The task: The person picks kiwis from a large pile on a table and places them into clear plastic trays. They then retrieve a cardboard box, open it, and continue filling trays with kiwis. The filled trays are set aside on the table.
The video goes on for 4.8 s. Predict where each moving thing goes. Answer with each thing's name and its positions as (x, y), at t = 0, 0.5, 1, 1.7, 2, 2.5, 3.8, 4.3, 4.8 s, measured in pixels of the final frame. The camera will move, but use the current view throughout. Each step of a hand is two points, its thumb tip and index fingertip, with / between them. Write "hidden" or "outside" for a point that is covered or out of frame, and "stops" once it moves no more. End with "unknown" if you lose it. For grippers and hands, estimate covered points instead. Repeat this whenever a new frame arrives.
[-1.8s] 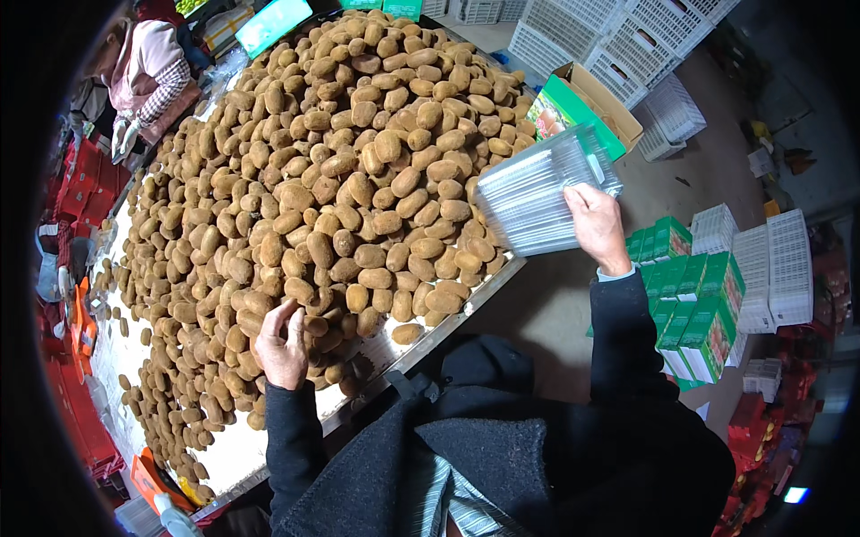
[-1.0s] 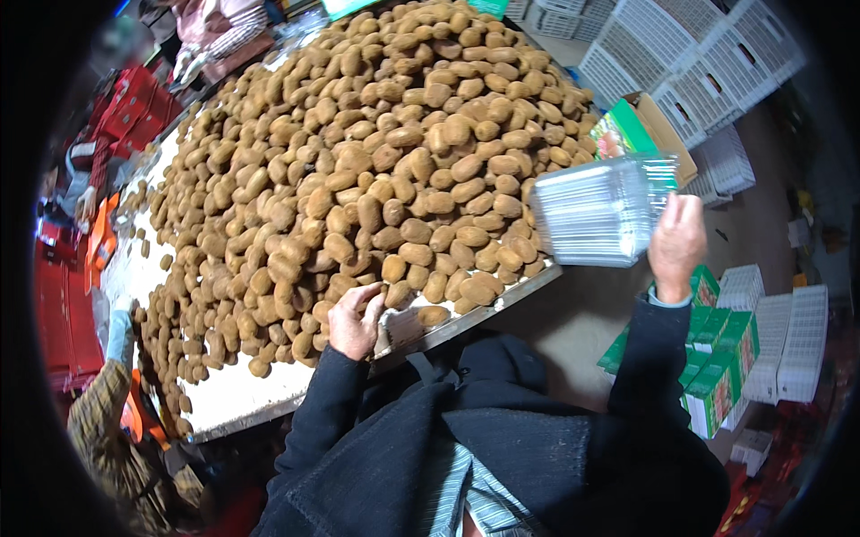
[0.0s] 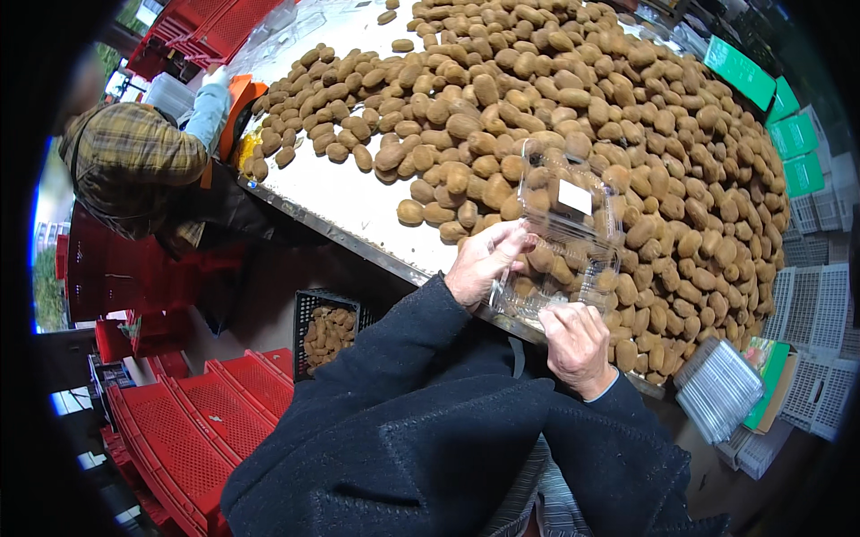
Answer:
clear plastic clamshell tray: (562, 242) (402, 177) (349, 168) (351, 171) (342, 171) (335, 161) stops
plump brown kiwi: hidden hidden hidden hidden (418, 151) (415, 152) (311, 196) stops
brown kiwi: hidden hidden hidden hidden hidden (385, 173) (375, 163) (330, 179) (330, 179)
left hand: (518, 238)/(527, 228) (381, 193)/(391, 188) (325, 177)/(329, 180) (327, 180)/(327, 179) (324, 178)/(322, 179) stops
right hand: (553, 328)/(546, 313) (439, 266)/(423, 248) (440, 260)/(440, 251) (405, 221)/(400, 194) (419, 175)/(406, 150) (421, 163)/(417, 133) (375, 179)/(383, 152) (409, 157)/(415, 140) (411, 162)/(417, 147)

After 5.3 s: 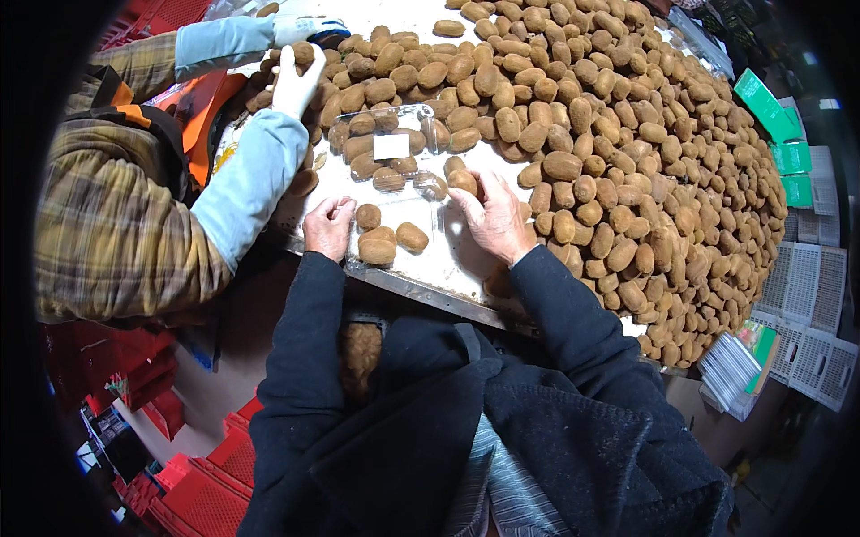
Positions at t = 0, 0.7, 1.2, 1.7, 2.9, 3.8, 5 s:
brown kiwi: (462, 184) (400, 231) (428, 309) hidden hidden hidden hidden
handful of brown kiwis: hidden hidden hidden (553, 129) (533, 289) (613, 302) (547, 257)
brown kiwi: hidden hidden hidden hidden hidden (548, 220) (468, 233)
left hand: (352, 205)/(349, 203) (410, 223)/(418, 214) (423, 312)/(435, 297) (356, 349)/(345, 343) (504, 286)/(499, 272) (570, 247)/(564, 233) (487, 258)/(462, 215)
right hand: (450, 197)/(461, 174) (416, 236)/(414, 203) (501, 137)/(501, 108) (549, 102)/(542, 88) (538, 288)/(537, 283) (609, 301)/(612, 269) (533, 268)/(541, 225)

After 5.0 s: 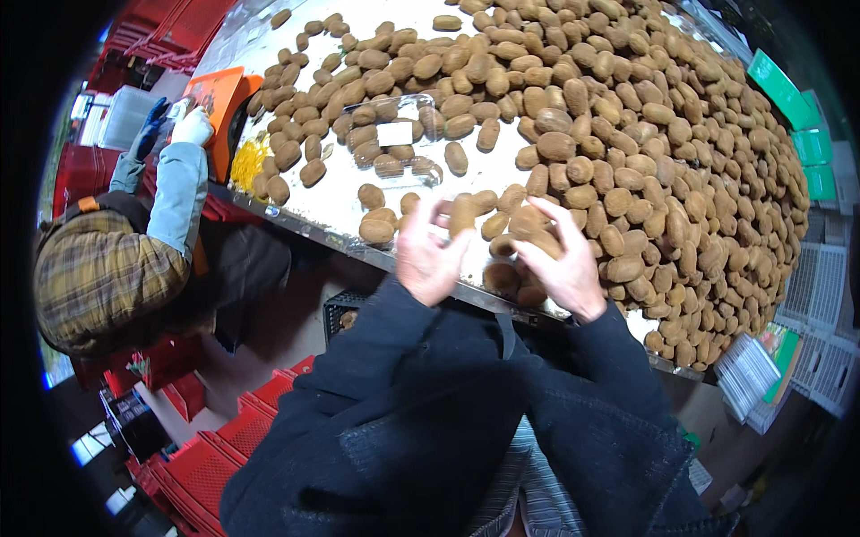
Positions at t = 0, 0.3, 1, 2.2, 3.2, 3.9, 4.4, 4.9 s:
handful of brown kiwis: (535, 236) (417, 206) (371, 211) (393, 200) (393, 200) hidden hidden hidden
brown kiwi: (461, 215) (393, 200) hidden (369, 210) (369, 210) hidden hidden hidden
left hand: (476, 238)/(452, 196) (392, 215)/(376, 186) (353, 216)/(345, 206) (346, 206)/(342, 198) (305, 175)/(305, 165) (339, 195)/(334, 180) (547, 357)/(552, 346) (574, 365)/(576, 359)
right hand: (521, 248)/(532, 206) (420, 216)/(427, 182) (382, 214)/(382, 184) (428, 226)/(428, 202) (522, 281)/(525, 275) (520, 295)/(521, 290) (565, 372)/(567, 367) (555, 394)/(553, 392)

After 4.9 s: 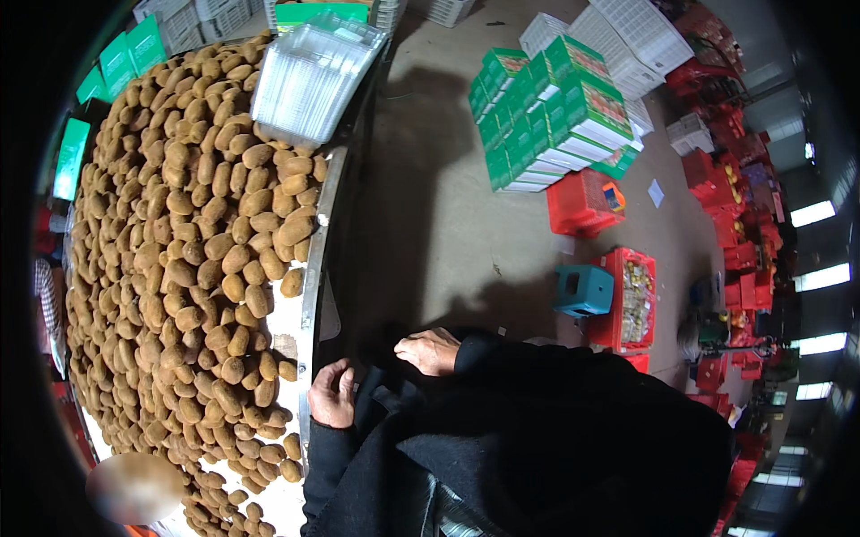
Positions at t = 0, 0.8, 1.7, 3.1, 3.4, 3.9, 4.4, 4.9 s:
left hand: (350, 371)/(347, 364) (432, 331)/(428, 322) (319, 158)/(284, 154) (367, 186)/(361, 190) (398, 200)/(395, 201) (447, 188)/(445, 188) (560, 138)/(542, 156) (559, 138)/(550, 156)
right hand: (401, 357)/(402, 355) (464, 325)/(460, 320) (479, 227)/(476, 225) (431, 154)/(428, 157) (470, 175)/(465, 178) (593, 127)/(593, 126) (597, 96)/(598, 94) (600, 93)/(601, 93)

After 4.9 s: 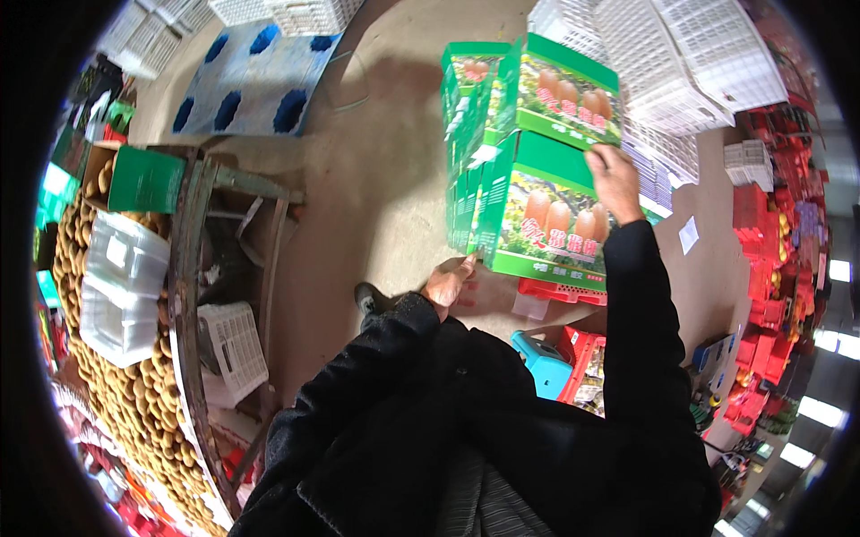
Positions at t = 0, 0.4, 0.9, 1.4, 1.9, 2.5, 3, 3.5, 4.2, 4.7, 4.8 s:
pair of green cardboard boxes: (544, 215) (558, 218) (564, 229) (510, 258) (345, 388) (269, 445) (168, 497) (132, 499) (132, 509) (152, 513) (158, 516)
left hand: (473, 254)/(471, 261) (474, 212)/(475, 219) (489, 215)/(485, 220) (405, 244)/(425, 241) (252, 317)/(280, 301) (202, 423)/(212, 402) (231, 511)/(233, 505) (255, 507)/(258, 506) (247, 511)/(260, 512) (249, 520)/(258, 524) (250, 522)/(266, 526)
right hand: (593, 157)/(598, 152) (625, 221)/(611, 222) (610, 230)/(597, 229) (574, 223)/(567, 212) (329, 436)/(316, 379) (272, 502)/(250, 507) (145, 499)/(137, 496) unknown

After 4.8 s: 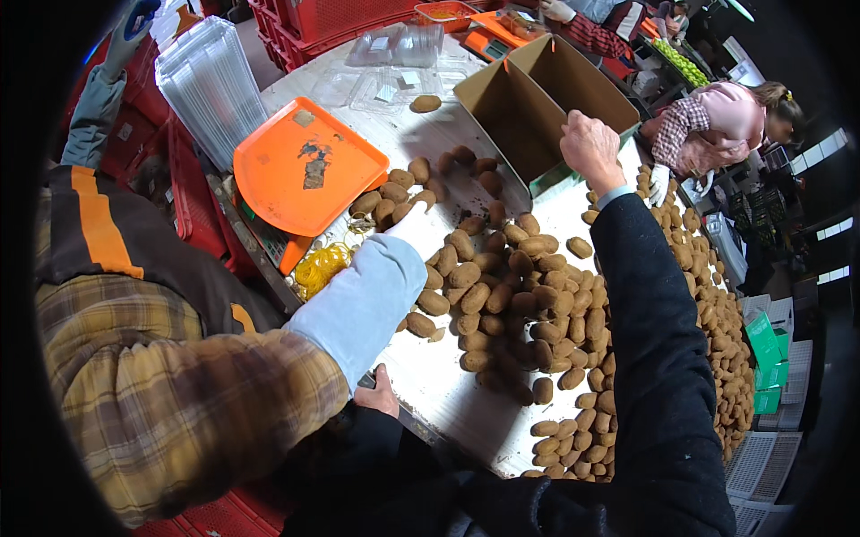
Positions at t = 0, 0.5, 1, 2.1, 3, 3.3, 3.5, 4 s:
pair of green cardboard boxes: (542, 110) (512, 128) (519, 135) stops
long brown kiwi: hidden hidden hidden (546, 389) (548, 411) (525, 431) stops
brown kiwi: hidden hidden hidden hidden (619, 372) (553, 423) stops
left hand: (382, 366)/(346, 367) (376, 370)/(351, 368) (370, 359)/(336, 368) (534, 391)/(535, 382) (549, 392)/(553, 391) (551, 409)/(549, 403) (549, 414)/(552, 413) (548, 420)/(553, 404)
right hand: (567, 132)/(570, 131) (550, 126)/(556, 123) (628, 180)/(630, 172) (552, 401)/(562, 379) (612, 379)/(623, 367) (558, 422)/(570, 405) (600, 387)/(609, 373) (620, 398)/(624, 369)

